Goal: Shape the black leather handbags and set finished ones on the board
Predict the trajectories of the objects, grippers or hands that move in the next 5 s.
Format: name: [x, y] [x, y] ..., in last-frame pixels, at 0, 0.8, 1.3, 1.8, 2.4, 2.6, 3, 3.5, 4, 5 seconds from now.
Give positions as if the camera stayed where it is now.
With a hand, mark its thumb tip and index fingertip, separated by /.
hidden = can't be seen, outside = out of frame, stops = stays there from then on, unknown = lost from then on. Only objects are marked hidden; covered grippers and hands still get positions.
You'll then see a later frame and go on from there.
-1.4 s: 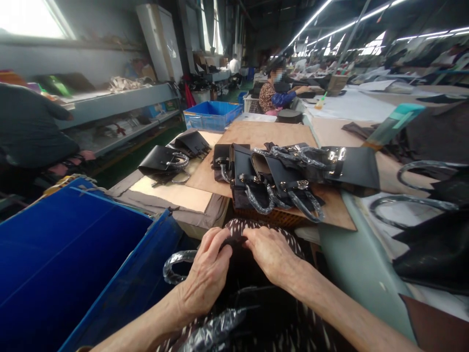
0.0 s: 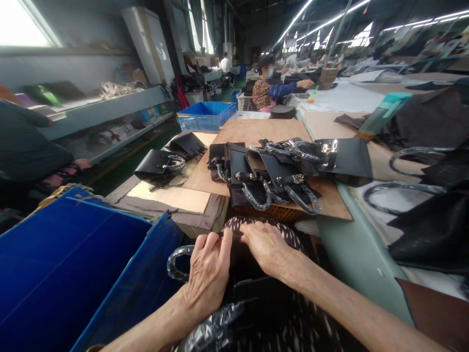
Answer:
black leather handbag with wrapped handles: [245, 288] [239, 283] [234, 283] [234, 283] [235, 284] [235, 284] [231, 288] [227, 288] [221, 295] [226, 294]
left hand: [223, 249]/[230, 230] [219, 235]/[223, 227] [222, 247]/[227, 239] [223, 239]/[227, 241] [222, 240]/[225, 244] [222, 239]/[226, 246] [219, 242]/[223, 250] [220, 242]/[223, 251] [214, 247]/[214, 249] [207, 251]/[209, 256]
right hand: [244, 239]/[245, 243] [244, 239]/[245, 246] [240, 247]/[240, 248] [237, 234]/[251, 244] [237, 233]/[248, 245] [236, 235]/[247, 247] [233, 247]/[238, 256] [228, 248]/[235, 257] [216, 250]/[229, 261] [231, 249]/[245, 259]

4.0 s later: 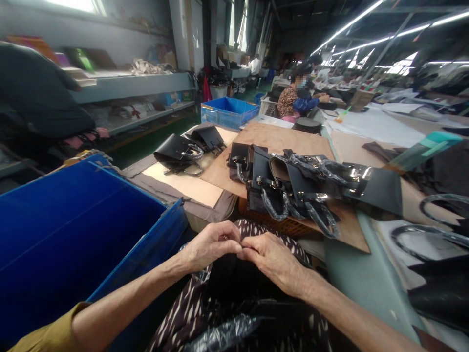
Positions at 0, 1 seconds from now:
left hand: [242, 248]/[240, 250] [232, 250]/[231, 255]
right hand: [240, 251]/[254, 266] [256, 253]/[270, 267]

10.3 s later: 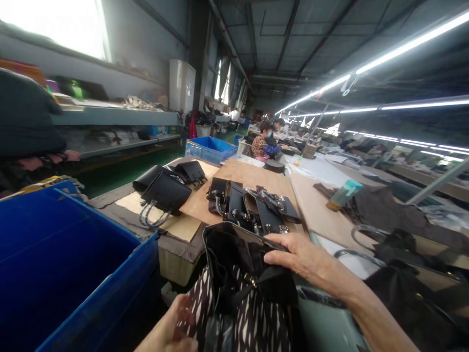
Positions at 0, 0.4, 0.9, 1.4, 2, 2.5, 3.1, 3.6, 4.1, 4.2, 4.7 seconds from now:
black leather handbag with wrapped handles: [248, 272] [249, 293] [256, 295] [260, 311] [255, 324] [255, 324] [251, 321] [248, 321] [248, 314] [249, 314] [250, 310]
left hand: [202, 332]/[199, 301] [223, 267]/[231, 249] [238, 263]/[245, 247] [238, 278]/[233, 286] [240, 292]/[238, 307] [239, 296]/[239, 311] [237, 290]/[236, 306] [237, 283]/[236, 296] [238, 273]/[233, 285] [240, 273]/[233, 283] [239, 266]/[234, 276]
right hand: [268, 255]/[269, 259] [268, 271]/[267, 274] [282, 278]/[271, 273] [289, 305]/[267, 284] [288, 305]/[285, 288] [279, 302]/[277, 304] [279, 299]/[266, 295] [274, 298]/[267, 304] [275, 287]/[273, 264] [275, 287]/[270, 268] [277, 278]/[275, 282]

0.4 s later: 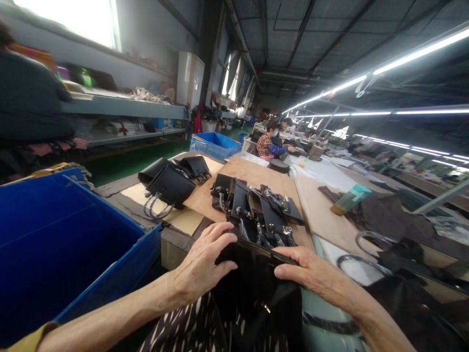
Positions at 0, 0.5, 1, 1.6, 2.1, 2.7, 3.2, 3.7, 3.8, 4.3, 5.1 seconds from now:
black leather handbag with wrapped handles: [255, 291] [261, 294] [265, 311] [258, 323] [258, 323] [253, 319] [251, 319] [251, 312] [252, 312] [253, 308] [253, 305]
left hand: [229, 264]/[237, 247] [243, 261]/[251, 246] [243, 276]/[238, 283] [243, 290]/[241, 305] [243, 293]/[242, 308] [241, 287]/[240, 304] [241, 280]/[240, 293] [242, 271]/[236, 282] [243, 271]/[237, 281] [243, 264]/[238, 273] [240, 263]/[239, 271]
right hand: [275, 271]/[273, 275] [289, 280]/[277, 274] [295, 307]/[272, 284] [292, 307]/[290, 289] [282, 302]/[281, 304] [282, 300]/[270, 295] [277, 298]/[270, 304] [278, 288]/[277, 264] [278, 288]/[273, 268] [281, 278]/[278, 282] [276, 272]/[273, 277]

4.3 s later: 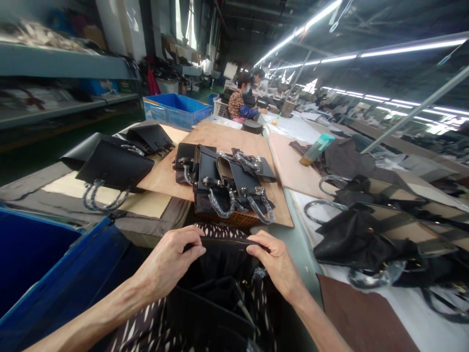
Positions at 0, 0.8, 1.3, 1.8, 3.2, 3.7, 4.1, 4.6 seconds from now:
left hand: [203, 246]/[197, 259] [201, 245]/[198, 256] [196, 243]/[192, 251] [194, 241]/[190, 247] [199, 249]/[202, 236] [200, 249]/[201, 237] [198, 249]/[202, 239] [200, 253]/[205, 244]
right hand: [249, 247]/[247, 252] [244, 242]/[241, 247] [240, 241]/[240, 248] [239, 244]/[239, 253] [233, 246]/[230, 251] [225, 244]/[231, 250] [214, 247]/[217, 254] [218, 258]/[221, 259]

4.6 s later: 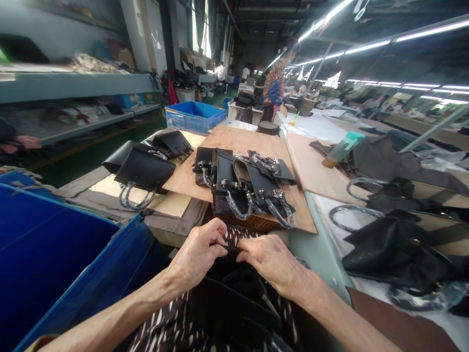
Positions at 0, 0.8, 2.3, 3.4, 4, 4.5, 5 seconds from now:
black leather handbag with wrapped handles: [234, 296] [272, 287] [218, 311] [203, 304] stops
left hand: [221, 252]/[226, 243] [213, 261]/[200, 224] [179, 303]/[193, 291] [195, 278]/[194, 283] [197, 272]/[196, 286] [197, 270]/[192, 289] [185, 277]/[186, 289]
right hand: [239, 258]/[241, 259] [260, 227]/[265, 232] [270, 260]/[274, 270] [224, 251]/[228, 257] [228, 246]/[230, 246] [223, 244]/[223, 248] [223, 244]/[222, 248]

